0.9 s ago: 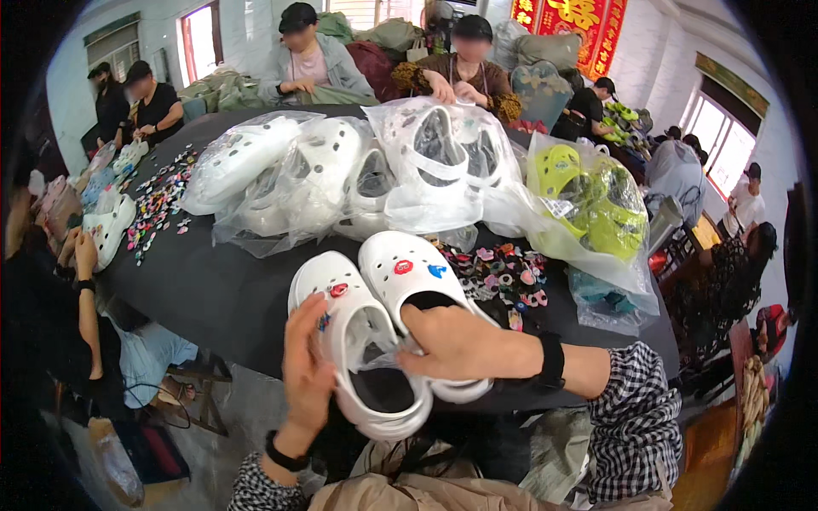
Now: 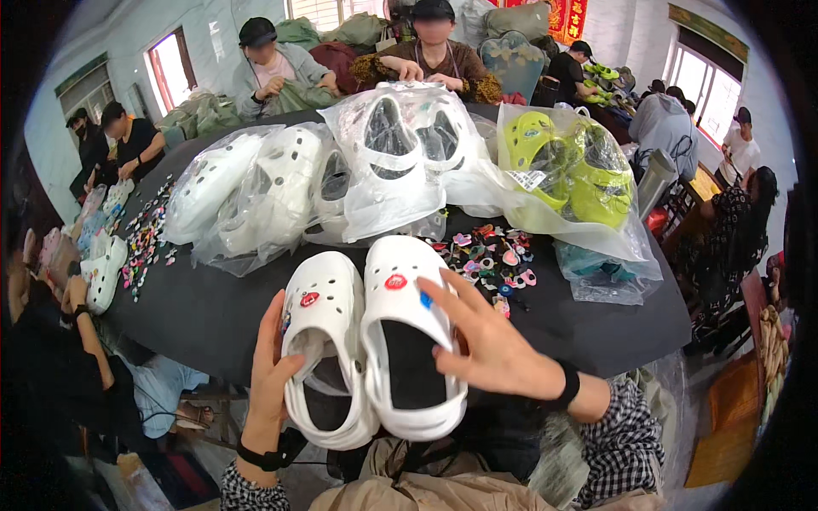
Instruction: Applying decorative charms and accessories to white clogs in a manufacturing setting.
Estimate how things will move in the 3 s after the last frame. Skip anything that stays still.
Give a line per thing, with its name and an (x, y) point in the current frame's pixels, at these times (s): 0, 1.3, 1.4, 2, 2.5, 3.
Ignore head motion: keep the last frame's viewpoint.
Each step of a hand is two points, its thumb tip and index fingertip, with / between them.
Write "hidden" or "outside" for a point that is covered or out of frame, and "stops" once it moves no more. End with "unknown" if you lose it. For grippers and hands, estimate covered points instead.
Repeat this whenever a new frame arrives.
white clog with red and blue charms: (412, 332) (429, 363) stops
left hand: (305, 358)/(285, 291) (380, 417)/(395, 371) (383, 417)/(398, 371) (393, 417)/(401, 377) stops
right hand: (439, 356)/(426, 278) (495, 351)/(484, 316) (506, 326)/(497, 303) (511, 266)/(510, 252) (503, 250)/(504, 234) (465, 240)/(461, 229)

